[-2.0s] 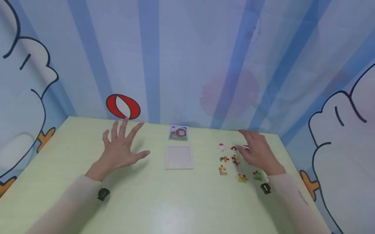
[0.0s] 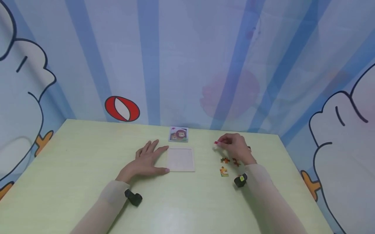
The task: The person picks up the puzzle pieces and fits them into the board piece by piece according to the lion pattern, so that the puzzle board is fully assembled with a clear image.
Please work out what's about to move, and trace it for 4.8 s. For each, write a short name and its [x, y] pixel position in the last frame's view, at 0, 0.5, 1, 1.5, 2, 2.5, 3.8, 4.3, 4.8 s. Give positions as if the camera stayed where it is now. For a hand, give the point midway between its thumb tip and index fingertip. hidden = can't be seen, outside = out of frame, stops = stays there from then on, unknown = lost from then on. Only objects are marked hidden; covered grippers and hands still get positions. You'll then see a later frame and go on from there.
white puzzle piece with pink spot: [217, 144] [196, 148] [188, 152] [184, 153] [176, 153] [172, 153] stops
right hand: [214, 142] [196, 143] [187, 147] [184, 146] [177, 146] [174, 145] [188, 141] [204, 140] [224, 141]

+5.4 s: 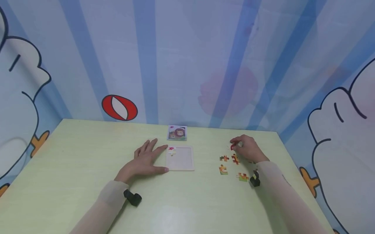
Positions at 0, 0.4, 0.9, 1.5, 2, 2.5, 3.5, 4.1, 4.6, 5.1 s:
white puzzle piece with red mane arc: [233, 147] [231, 147] [224, 143] [216, 140] [204, 142] [194, 145] [180, 150] stops
right hand: [227, 142] [227, 143] [224, 140] [216, 137] [207, 139] [196, 142] [185, 145] stops

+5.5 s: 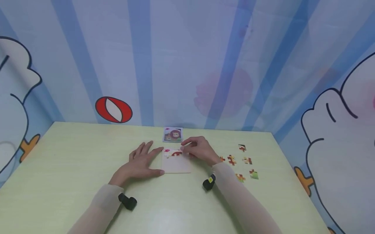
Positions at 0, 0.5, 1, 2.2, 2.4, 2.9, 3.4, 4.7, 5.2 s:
puzzle piece with dark corner and red patch: [242, 148] [242, 148] [242, 148] [242, 148] [242, 148] [242, 147] [241, 146] [227, 144] [217, 144]
right hand: [181, 145] [195, 140] [212, 135] [233, 140] [234, 142] [234, 144] [234, 142] [224, 139] [215, 140]

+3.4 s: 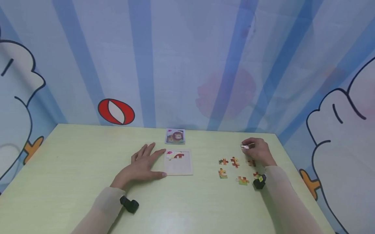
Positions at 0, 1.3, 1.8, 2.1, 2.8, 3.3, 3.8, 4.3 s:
puzzle piece with dark corner and red patch: [245, 148] [230, 146] [220, 146] [215, 144] [207, 146] [198, 149] [190, 152] [186, 156]
right hand: [237, 144] [227, 141] [217, 142] [213, 140] [206, 140] [198, 143] [190, 146] [186, 149]

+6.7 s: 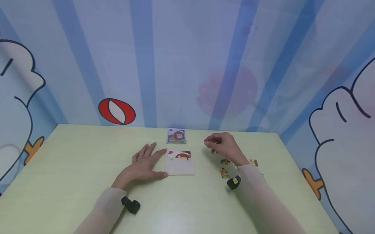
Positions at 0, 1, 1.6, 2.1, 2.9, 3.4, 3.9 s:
orange and dark green puzzle piece: [226, 161] [226, 161] [224, 161] [224, 160] [210, 154] [199, 155] [185, 157]
right hand: [203, 140] [223, 154] [222, 156] [222, 155] [209, 149] [200, 150] [187, 152]

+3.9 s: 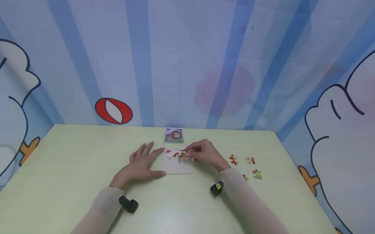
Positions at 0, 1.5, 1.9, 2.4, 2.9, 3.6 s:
orange and dark green puzzle piece: [183, 155] [170, 161] stops
right hand: [184, 151] [172, 155] [174, 155] [174, 155] [174, 155] [189, 147]

